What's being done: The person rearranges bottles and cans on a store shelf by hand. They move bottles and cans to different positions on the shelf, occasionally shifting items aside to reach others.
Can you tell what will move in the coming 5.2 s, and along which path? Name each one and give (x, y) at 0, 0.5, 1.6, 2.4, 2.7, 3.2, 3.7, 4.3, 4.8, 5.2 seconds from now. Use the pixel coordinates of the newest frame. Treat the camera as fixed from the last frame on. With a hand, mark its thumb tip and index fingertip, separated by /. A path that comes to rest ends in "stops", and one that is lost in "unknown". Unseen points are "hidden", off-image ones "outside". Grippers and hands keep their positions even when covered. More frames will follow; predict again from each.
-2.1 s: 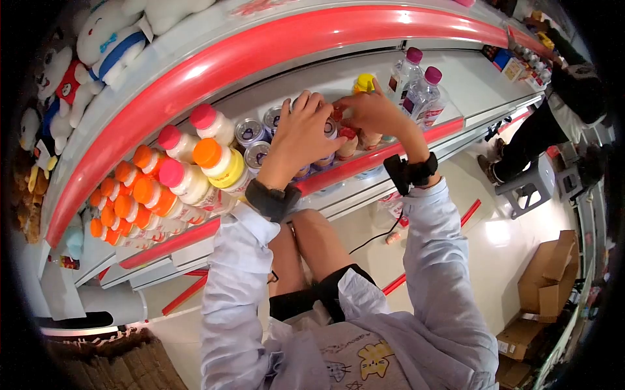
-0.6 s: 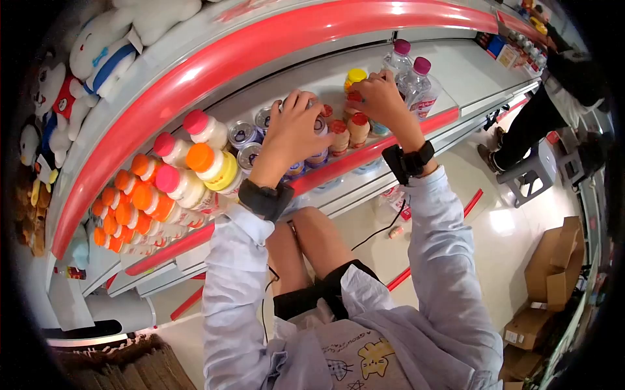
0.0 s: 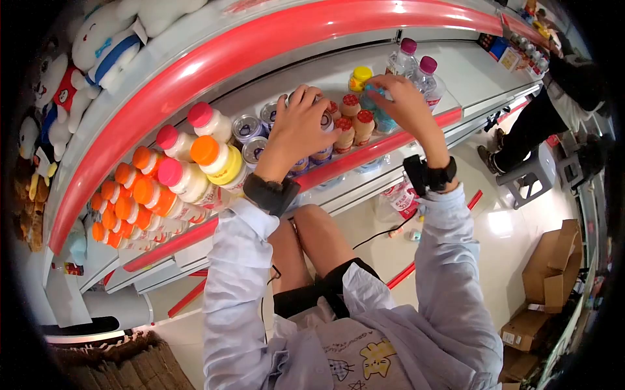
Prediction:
clear water bottle with purple cap: (423, 83) (423, 83) (423, 83) (417, 91) (415, 94) stops
clear water bottle with purple cap: (401, 61) (401, 61) (401, 61) (401, 61) (401, 61) (401, 61) (401, 61) (394, 69) stops
small yellow bottle: (360, 79) (360, 79) (355, 80) (346, 83) stops
left hand: (335, 132)/(325, 106) (335, 132)/(326, 107) (334, 131)/(325, 106) (337, 133)/(324, 105) (337, 134)/(325, 105) (326, 127)/(316, 100) (232, 127)/(222, 99) (233, 132)/(223, 105) (234, 129)/(223, 109) (230, 127)/(222, 109)
right hand: (372, 95)/(373, 83) (385, 121)/(379, 103) (355, 78)/(352, 66) (421, 67)/(422, 51) (416, 77)/(433, 57) (416, 65)/(427, 58) (439, 48)/(424, 50) (405, 45)/(400, 47) (393, 45)/(388, 47) (438, 59)/(429, 58)

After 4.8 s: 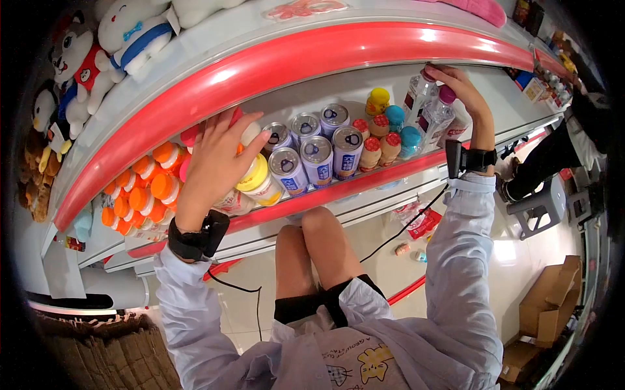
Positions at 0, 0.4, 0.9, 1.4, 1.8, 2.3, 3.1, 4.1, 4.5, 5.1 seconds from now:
orange-capped drink bottle: (124, 227) (124, 227) (124, 227) (124, 227) (124, 227) (127, 229) (131, 224) (130, 227) (129, 224) (118, 210)
left hand: (265, 138)/(254, 114) (261, 136)/(254, 115) (264, 136)/(254, 116) (251, 133)/(245, 120) (168, 200)/(166, 186) (136, 223)/(109, 227) (150, 220)/(127, 214) (148, 225)/(125, 219) (148, 223)/(127, 217) (134, 206)/(116, 210)
right hand: (430, 71)/(423, 71) (469, 89)/(460, 85) (455, 105)/(458, 106) (464, 110)/(466, 105) (351, 136)/(352, 109) (234, 190)/(213, 174) (237, 186)/(211, 171) (366, 165)/(367, 140) (310, 188)/(301, 163) (285, 195)/(272, 170)

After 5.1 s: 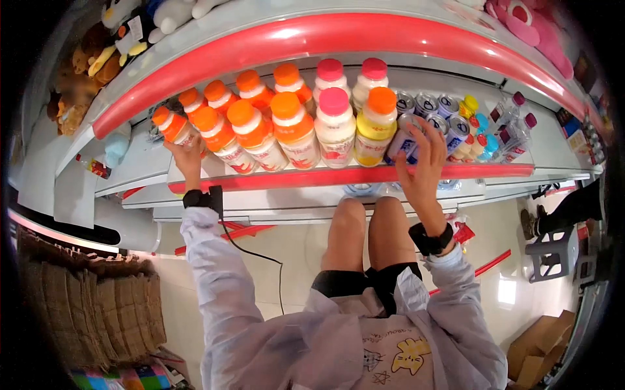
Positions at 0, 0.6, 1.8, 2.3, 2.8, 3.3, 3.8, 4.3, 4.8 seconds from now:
orange-capped drink bottle: (179, 133) hidden (191, 101) stops
orange-capped drink bottle: (224, 142) (224, 142) (224, 142) (225, 145) (204, 129) (206, 105) (212, 103) stops
orange-capped drink bottle: (197, 106) (197, 106) (173, 154) stops
orange-capped drink bottle: (225, 101) (225, 101) (225, 101) (225, 101) (225, 101) (225, 101) (227, 105) (212, 139) (204, 145)
left hand: (197, 135)/(173, 134) (201, 121)/(183, 109) (191, 164)/(176, 149) (247, 162)/(210, 139) (218, 135)/(192, 128) (221, 123)/(202, 105) (247, 130)/(219, 113) (220, 157)/(205, 141) (213, 162)/(199, 147)
right hand: (402, 155)/(409, 126) (419, 152)/(424, 123) stops

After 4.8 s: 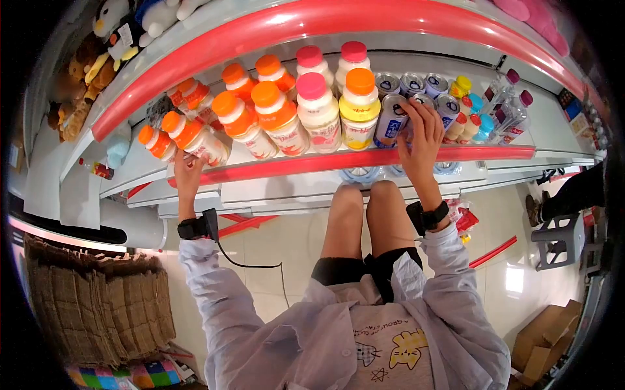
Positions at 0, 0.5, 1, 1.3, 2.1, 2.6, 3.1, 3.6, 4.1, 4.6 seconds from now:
left hand: (206, 155)/(193, 141) (185, 153)/(166, 150) (194, 160)/(182, 145) (173, 135)/(138, 124) (202, 82)/(195, 80) (195, 95)/(191, 91) (169, 112)/(161, 108) (163, 113)/(160, 107) (167, 98)/(160, 94) (181, 88)/(178, 86)

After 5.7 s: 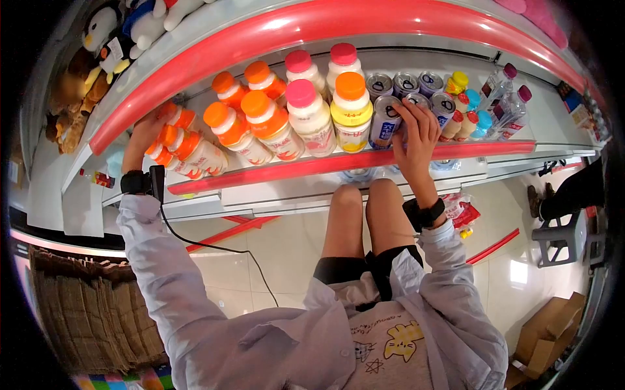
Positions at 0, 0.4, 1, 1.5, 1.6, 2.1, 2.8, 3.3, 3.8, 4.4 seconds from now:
orange-capped drink bottle: (171, 162) (171, 162) (171, 162) (161, 159) stops
orange-capped drink bottle: (195, 151) (184, 147) (188, 148) (182, 150) (180, 152) (174, 151) stops
orange-capped drink bottle: (238, 136) (238, 136) (238, 136) (238, 136) (238, 136) (239, 136) (212, 148) (220, 151) stops
orange-capped drink bottle: (232, 95) (232, 95) (232, 95) (232, 95) (232, 95) (232, 95) (232, 95) (233, 91) (213, 116) (194, 104)
left hand: (169, 112)/(167, 103) (217, 147)/(214, 131) (219, 159)/(215, 143) (215, 164)/(213, 147) (213, 167)/(212, 151) (237, 140)/(211, 101) (207, 141)/(188, 115) (240, 85)/(230, 71) (201, 99)/(195, 88) (217, 126)/(208, 102)

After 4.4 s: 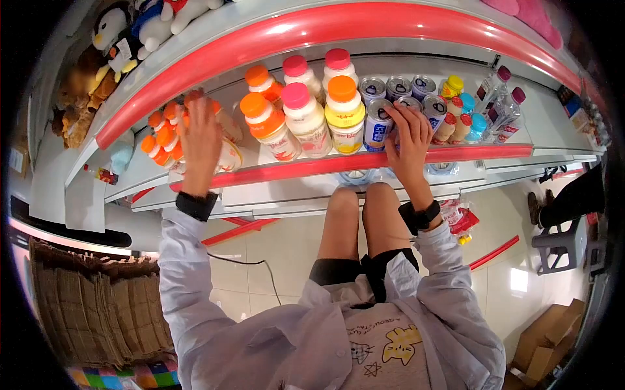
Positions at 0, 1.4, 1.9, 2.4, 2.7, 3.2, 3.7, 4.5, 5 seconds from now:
orange-capped drink bottle: (271, 131) (273, 135) (241, 143) (240, 134) (240, 136) (257, 130) stops
orange-capped drink bottle: (268, 90) (268, 90) (268, 90) (268, 90) (268, 90) (277, 92) (238, 106) (237, 95) (237, 95)
pink-capped white drink bottle: (307, 122) (307, 122) (307, 122) (307, 122) (307, 122) (307, 122) (307, 122) (311, 123) (266, 132)
left hand: (218, 126)/(210, 103) (258, 105)/(251, 88) (229, 110)/(225, 103) (224, 110)/(221, 105) (225, 111)/(222, 106) (278, 83)/(261, 61) (228, 94)/(216, 81) (313, 104)/(297, 79) (263, 116)/(255, 98)

